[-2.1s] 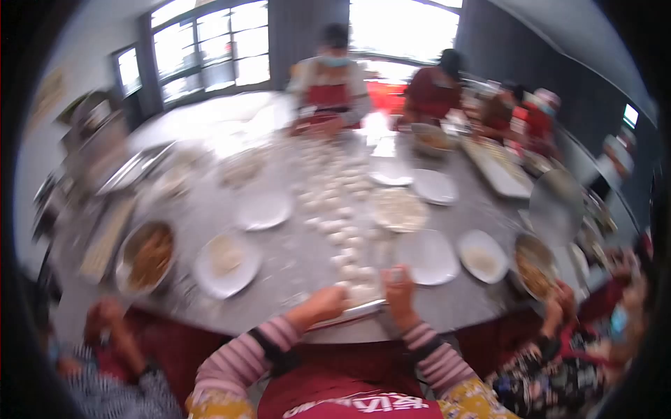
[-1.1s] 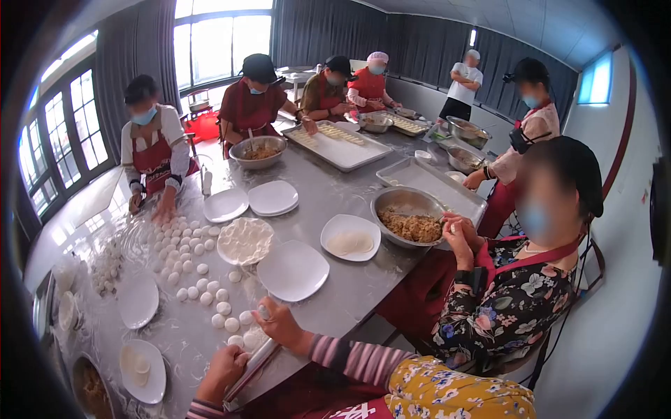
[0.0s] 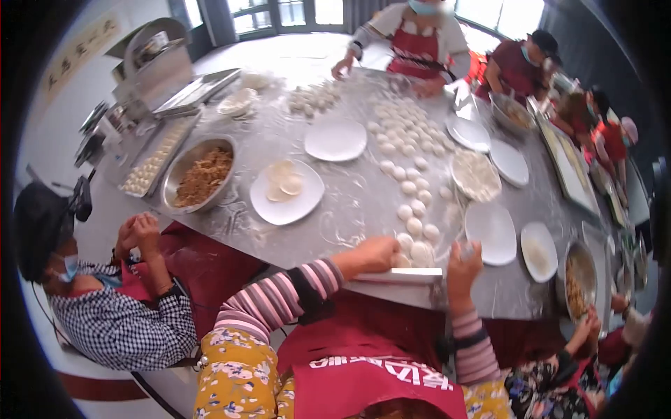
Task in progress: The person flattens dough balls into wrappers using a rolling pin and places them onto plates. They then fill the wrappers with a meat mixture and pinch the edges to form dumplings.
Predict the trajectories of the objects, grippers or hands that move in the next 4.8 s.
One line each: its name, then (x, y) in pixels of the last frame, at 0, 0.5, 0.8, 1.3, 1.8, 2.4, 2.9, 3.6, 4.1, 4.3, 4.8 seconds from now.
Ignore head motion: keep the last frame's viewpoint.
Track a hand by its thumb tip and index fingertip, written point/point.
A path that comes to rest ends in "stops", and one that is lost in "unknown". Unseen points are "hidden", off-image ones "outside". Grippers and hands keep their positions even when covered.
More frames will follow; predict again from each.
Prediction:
metal rolling pin with handle: (396, 275) (395, 291) (401, 292) (404, 276) (396, 270) (396, 282) (393, 290) (400, 267) (405, 268) (409, 288) (396, 286)
dough piece / wrapper: (401, 264) (287, 187) stops
dough piece / wrapper: (421, 251) (421, 251) (421, 249) (400, 263) (401, 258) (400, 266) (396, 261) (403, 257) (408, 257) (400, 263) (401, 266)
left hand: (396, 260)/(393, 257) (316, 181)/(311, 178) (421, 245)/(422, 236) (403, 259)/(402, 255) (398, 257)/(399, 255) (401, 263)/(397, 259) (391, 255)/(389, 253) (403, 255)/(398, 255) (410, 254)/(402, 254) (400, 255)/(397, 257) (400, 256)/(395, 255)
right hand: (455, 244)/(464, 245) (455, 276)/(462, 281) (452, 276)/(461, 281) (455, 248)/(465, 252) (450, 241)/(459, 242) (452, 258)/(462, 259) (453, 272)/(461, 277) (448, 228)/(459, 228) (452, 231)/(462, 232) (453, 267)/(466, 270) (453, 265)/(462, 268)

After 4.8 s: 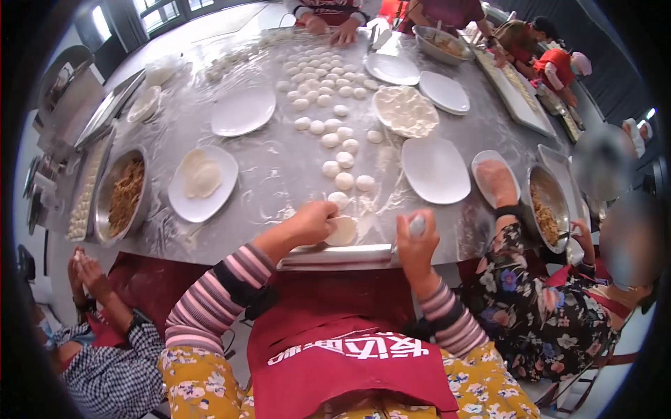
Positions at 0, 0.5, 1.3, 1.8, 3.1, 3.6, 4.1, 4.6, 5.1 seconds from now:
metal rolling pin with handle: (340, 256) (339, 251) (338, 248) (337, 256) (342, 224) (339, 231) (338, 243) (339, 253) (340, 254)
dough piece / wrapper: (341, 230) (342, 230) (336, 231) (197, 176) (204, 178) (204, 178) (204, 178) hidden hidden
dough piece / wrapper: (338, 200) (338, 200) (338, 200) (338, 200) (350, 207) (345, 215) (344, 223) stops
left hand: (335, 220)/(331, 220) (339, 223)/(334, 222) (334, 225)/(330, 221) (245, 172)/(240, 169) (349, 213)/(344, 210) (339, 212)/(336, 210) (341, 215)/(333, 214) (335, 214)/(331, 213) (337, 221)/(333, 218)
right hand: (399, 217)/(411, 219) (399, 206)/(410, 207) (397, 200)/(407, 203) (400, 219)/(411, 224) (386, 174)/(398, 171) (385, 175)/(397, 173) (397, 197)/(410, 196) (399, 209)/(412, 210) (402, 215)/(413, 216)

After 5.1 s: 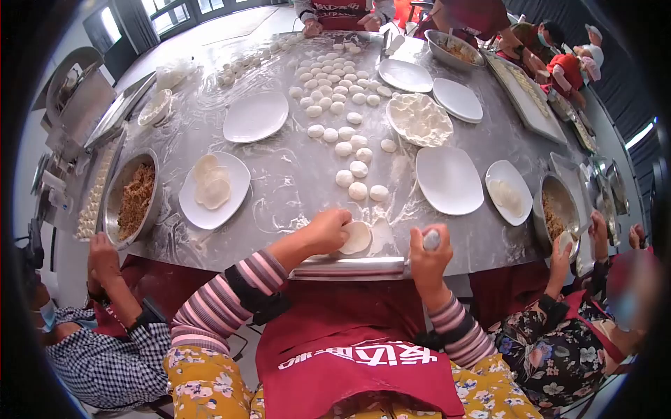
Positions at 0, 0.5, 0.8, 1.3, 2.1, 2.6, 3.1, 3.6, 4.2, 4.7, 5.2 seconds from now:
metal rolling pin with handle: (350, 267) (348, 270) (348, 270) (359, 272) (351, 256) (351, 256) (349, 249) (356, 271) (351, 268) stops
dough piece / wrapper: (355, 237) (344, 232) (211, 186) stops
dough piece / wrapper: (379, 193) (379, 193) (379, 193) (379, 182) (351, 241) (355, 241) (352, 235) (373, 226) (360, 238) stops
left hand: (348, 233)/(344, 230) (335, 229)/(327, 220) (206, 170)/(198, 163) (381, 201)/(387, 193) (346, 234)/(343, 232) (350, 233)/(344, 231) (349, 229)/(345, 228) (371, 214)/(369, 211) (352, 229)/(348, 226) stops
right hand: (413, 230)/(425, 232) (416, 236)/(426, 241) (412, 235)/(423, 240) (414, 237)/(426, 243) (406, 209)/(417, 211) (409, 211)/(420, 211) (404, 199)/(416, 200) (413, 245)/(425, 250) (412, 227)/(424, 228) (410, 235)/(423, 233) (412, 224)/(424, 225)

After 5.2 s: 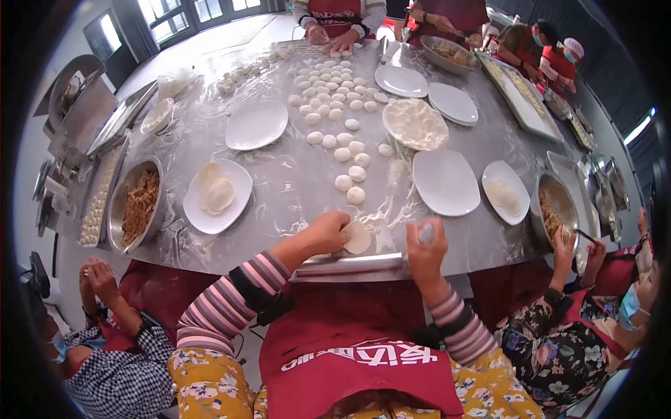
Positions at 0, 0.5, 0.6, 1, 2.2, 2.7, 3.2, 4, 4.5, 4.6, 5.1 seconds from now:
metal rolling pin with handle: (352, 264) (351, 260) (351, 245) (351, 258) (358, 269) (350, 247) (349, 256) (349, 255) (352, 244) stops
dough piece / wrapper: (355, 238) (357, 240) (357, 228) (356, 239) (219, 194) stops
dough piece / wrapper: (355, 195) (355, 195) (355, 195) (355, 195) (363, 198) (351, 232) (356, 239) (358, 237) (361, 229) stops
left hand: (350, 234)/(344, 232) (348, 237)/(344, 234) (353, 234)/(348, 231) (350, 229)/(349, 230) (367, 200)/(359, 189) (351, 222)/(346, 219) (349, 229)/(345, 228) (350, 233)/(347, 233) (358, 229)/(351, 228) (361, 224)/(353, 223) (359, 223)/(355, 224)
right hand: (409, 225)/(421, 226) (407, 219)/(418, 222) (400, 193)/(411, 194) (409, 214)/(419, 216) (410, 236)/(421, 241) (396, 196)/(407, 198) (401, 216)/(411, 214) (402, 211)/(414, 209) (396, 193)/(409, 190) (391, 186)/(403, 183) (395, 187)/(405, 187)

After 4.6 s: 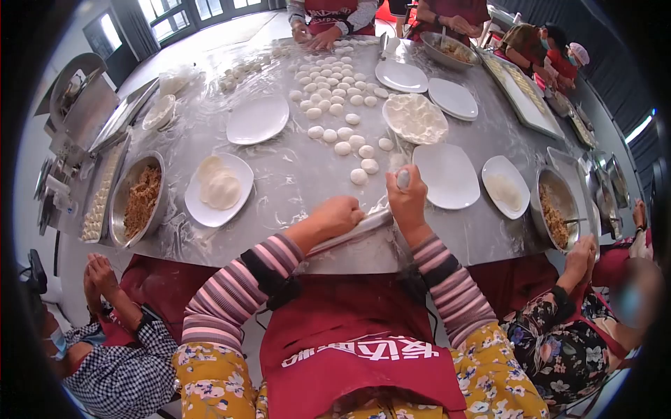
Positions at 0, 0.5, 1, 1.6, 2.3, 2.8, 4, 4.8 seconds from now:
metal rolling pin with handle: (350, 231) (353, 232) (351, 230) (352, 246) (347, 261) (351, 258) (359, 250) (354, 239)
dough piece / wrapper: (360, 218) (363, 218) (363, 214) (361, 227) (297, 208) (221, 187) stops
left hand: (363, 217)/(354, 217) (360, 217)/(356, 218) (360, 212)/(354, 213) (359, 217)/(356, 215) (293, 203)/(290, 204) (327, 135)/(312, 120) (409, 117)/(415, 109) (363, 83)/(351, 76)
right hand: (392, 180)/(404, 176) (396, 180)/(406, 181) (390, 173)/(400, 174) (405, 199)/(416, 200) (410, 230)/(419, 235) (408, 227)/(420, 228) (406, 226)/(420, 225) (402, 229)/(416, 220)

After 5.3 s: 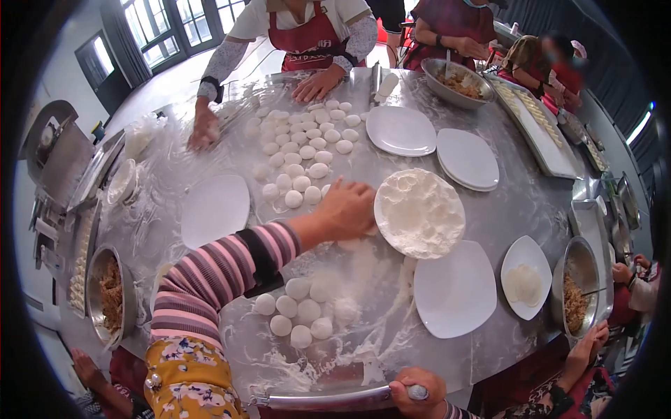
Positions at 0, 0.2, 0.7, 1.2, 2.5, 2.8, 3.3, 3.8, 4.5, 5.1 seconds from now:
metal rolling pin with handle: (327, 400) (328, 397) (326, 390) (323, 401) (328, 408) (327, 414) (332, 402) (334, 410) (330, 396) (331, 401)
dough piece / wrapper: (301, 336) (301, 336) (301, 336) (301, 336) (294, 339) (326, 363) (338, 379) stops
bunch of white dough balls: (325, 199) (330, 197) (313, 195) (329, 218) (309, 257) stops
left hand: (371, 225)/(378, 194) (389, 191)/(399, 165) (311, 164)/(310, 163) (328, 213)/(331, 192) (296, 338)/(282, 334) (327, 367)/(322, 356) (338, 376)/(332, 369) (333, 370)/(327, 362) (335, 370)/(332, 366) (338, 372)/(335, 366)
right hand: (388, 385)/(404, 381) (388, 383)/(403, 377) (385, 380)/(400, 373) (388, 379)/(407, 378) (396, 386)/(409, 388) (396, 395)/(407, 400) (395, 376)/(407, 381) (398, 394)/(411, 397) (391, 357)/(403, 364) (394, 364)/(408, 368)

